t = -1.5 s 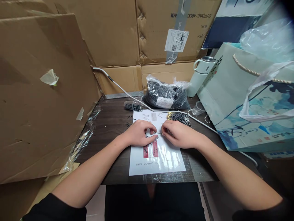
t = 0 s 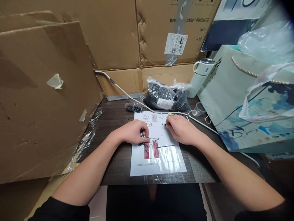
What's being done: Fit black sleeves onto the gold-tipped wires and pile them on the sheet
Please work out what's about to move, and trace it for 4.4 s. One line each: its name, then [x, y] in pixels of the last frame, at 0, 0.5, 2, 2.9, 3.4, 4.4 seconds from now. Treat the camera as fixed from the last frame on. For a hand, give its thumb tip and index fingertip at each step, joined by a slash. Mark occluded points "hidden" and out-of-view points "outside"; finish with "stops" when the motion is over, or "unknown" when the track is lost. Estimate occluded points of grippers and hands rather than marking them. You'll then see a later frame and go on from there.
gold-tipped black wire: [165, 125] [161, 126] stops
short black sleeve: [144, 135] [151, 127] [157, 129] stops
left hand: [148, 140]/[146, 139] [153, 128]/[151, 129] [157, 130]/[156, 130] [158, 131]/[157, 127] [158, 130]/[157, 129] [156, 130]/[157, 126]
right hand: [168, 125]/[169, 128] [164, 126]/[163, 127] stops

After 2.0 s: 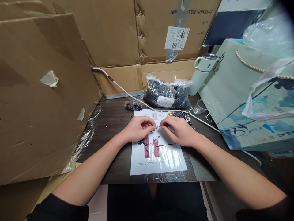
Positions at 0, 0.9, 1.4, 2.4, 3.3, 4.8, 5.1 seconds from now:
gold-tipped black wire: [160, 127] [160, 126] [160, 126] [160, 125] [167, 143] stops
short black sleeve: [157, 128] [157, 126] [158, 126] [157, 126] [159, 144] stops
short black sleeve: hidden hidden hidden hidden [153, 128] [159, 125] [160, 126]
right hand: [164, 127]/[162, 129] [164, 125]/[163, 127] [164, 125]/[163, 128] [164, 126]/[163, 127] [169, 133]/[170, 136] [168, 125]/[166, 126] [168, 126]/[165, 126]

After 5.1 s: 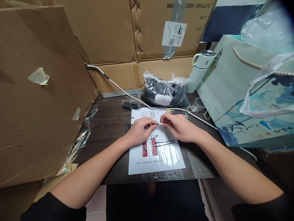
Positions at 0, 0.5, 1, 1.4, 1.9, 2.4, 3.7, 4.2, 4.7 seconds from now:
gold-tipped black wire: [162, 125] [161, 126] [161, 126] [160, 124] [161, 124] [160, 123] [160, 124] [160, 125] [158, 137]
short black sleeve: [158, 125] [158, 125] [158, 125] [157, 124] [158, 124] [158, 123] [157, 124] [157, 125] [155, 136]
left hand: [157, 126]/[159, 126] [158, 128]/[160, 128] [158, 128]/[160, 129] [157, 127]/[158, 124] [157, 126]/[158, 125] [156, 126]/[158, 125] [157, 126]/[158, 126] [157, 127]/[158, 127] [140, 134]/[142, 135]
right hand: [166, 125]/[163, 124] [164, 127]/[161, 126] [163, 127]/[161, 126] [164, 124]/[163, 124] [164, 124]/[163, 124] [164, 124]/[162, 124] [164, 124]/[162, 124] [164, 125]/[161, 124] [163, 137]/[162, 139]

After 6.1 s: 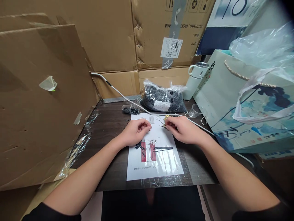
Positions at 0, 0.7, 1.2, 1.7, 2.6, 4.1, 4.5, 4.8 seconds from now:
gold-tipped black wire: [164, 127] [161, 126] [159, 128] [159, 129] [159, 128] [158, 129] [159, 131] [159, 141]
short black sleeve: [150, 128] [153, 126] [154, 128] [156, 130] [156, 129] [155, 130] [154, 132] [156, 142]
left hand: [151, 128]/[150, 129] [154, 127]/[153, 127] [154, 128]/[153, 129] [155, 129]/[155, 130] [156, 131]/[155, 129] [153, 131]/[153, 131] [148, 137]/[149, 134] [139, 138]/[141, 139]
right hand: [169, 127]/[169, 129] [166, 128]/[165, 130] [166, 130]/[164, 132] [163, 129]/[162, 131] [163, 128]/[162, 131] [163, 128]/[162, 131] [163, 131]/[161, 132] [163, 139]/[163, 143]

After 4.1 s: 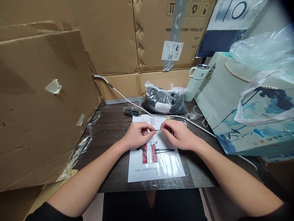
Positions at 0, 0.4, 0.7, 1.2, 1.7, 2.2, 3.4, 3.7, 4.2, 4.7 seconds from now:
gold-tipped black wire: [159, 130] [160, 132] [160, 143] [164, 148] stops
gold-tipped black wire: hidden hidden hidden hidden hidden [166, 128] [167, 135] stops
short black sleeve: [156, 131] [156, 133] [157, 143] [158, 148] [158, 148] [158, 148] hidden hidden hidden hidden
left hand: [154, 132]/[155, 132] [149, 138]/[150, 136] [140, 139]/[143, 140] [139, 137]/[143, 138] [140, 140]/[142, 142] [139, 140]/[141, 142] unknown
right hand: [164, 130]/[163, 132] [164, 132]/[163, 134] [165, 141]/[165, 144] [168, 143]/[168, 148] [174, 131]/[175, 134] [170, 128]/[170, 130] [188, 117]/[189, 117] [187, 118]/[187, 117] [187, 117]/[188, 116] [185, 114]/[190, 115]

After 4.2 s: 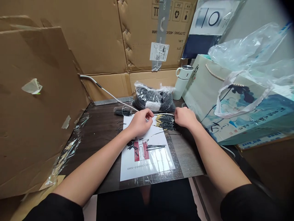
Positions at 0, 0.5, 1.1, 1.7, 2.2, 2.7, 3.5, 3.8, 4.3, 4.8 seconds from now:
gold-tipped black wire: [158, 133] [158, 133] [158, 133] [158, 133] [155, 135] [153, 129] stops
left hand: [150, 119]/[153, 117] [149, 121]/[150, 118] [150, 121]/[150, 119] [150, 121]/[151, 118] [144, 140]/[142, 140] [143, 137]/[141, 139] [148, 129]/[148, 128] [149, 129]/[149, 129] [149, 131]/[150, 132] [149, 131]/[150, 131]
right hand: [177, 115]/[177, 114] [174, 113]/[179, 113] [175, 114]/[178, 115] [165, 120]/[166, 121] [159, 134]/[158, 136] [155, 130]/[157, 132] [155, 127]/[155, 130] [154, 128]/[155, 130] stops

